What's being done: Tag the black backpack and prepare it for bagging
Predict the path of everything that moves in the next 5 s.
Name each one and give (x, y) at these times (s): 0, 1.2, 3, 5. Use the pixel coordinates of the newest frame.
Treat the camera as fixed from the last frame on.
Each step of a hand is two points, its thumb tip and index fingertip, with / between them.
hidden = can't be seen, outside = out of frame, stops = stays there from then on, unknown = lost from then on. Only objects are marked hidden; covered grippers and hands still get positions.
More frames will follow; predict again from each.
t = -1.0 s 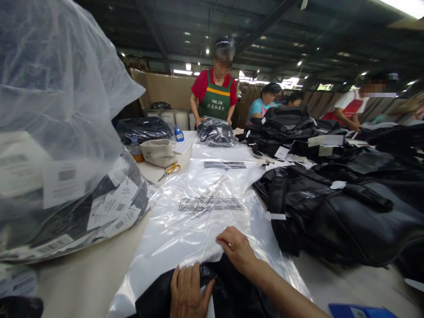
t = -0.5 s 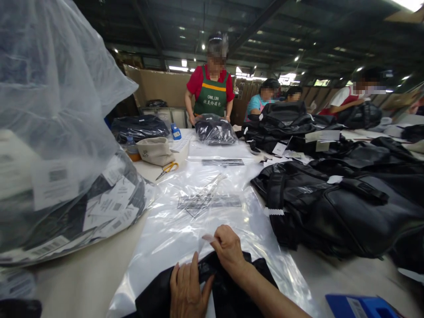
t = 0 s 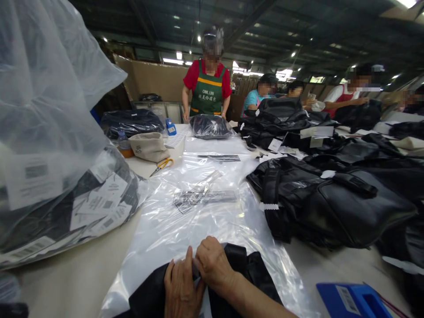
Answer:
clear plastic bag with printed text: (205, 216) (203, 215) (196, 204) (205, 207)
black backpack: (215, 292) (212, 291) hidden (215, 274)
right hand: (195, 254)/(198, 262) (236, 222)/(236, 227) (199, 155)/(196, 139) (211, 224)/(206, 212)

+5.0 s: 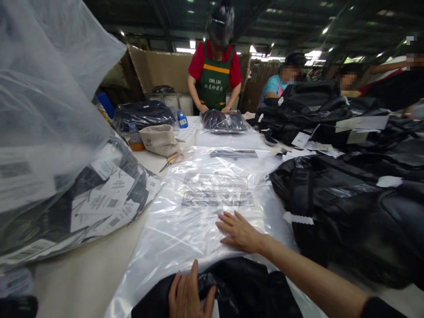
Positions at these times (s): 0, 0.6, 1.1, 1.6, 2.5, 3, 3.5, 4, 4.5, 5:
clear plastic bag with printed text: (217, 212) (231, 247) (231, 247) (231, 247) (210, 217) (206, 221) (202, 226) (201, 225) (202, 227) (202, 236)
black backpack: (229, 299) outside outside outside outside outside outside outside outside outside
right hand: (224, 231)/(217, 215) outside outside unknown

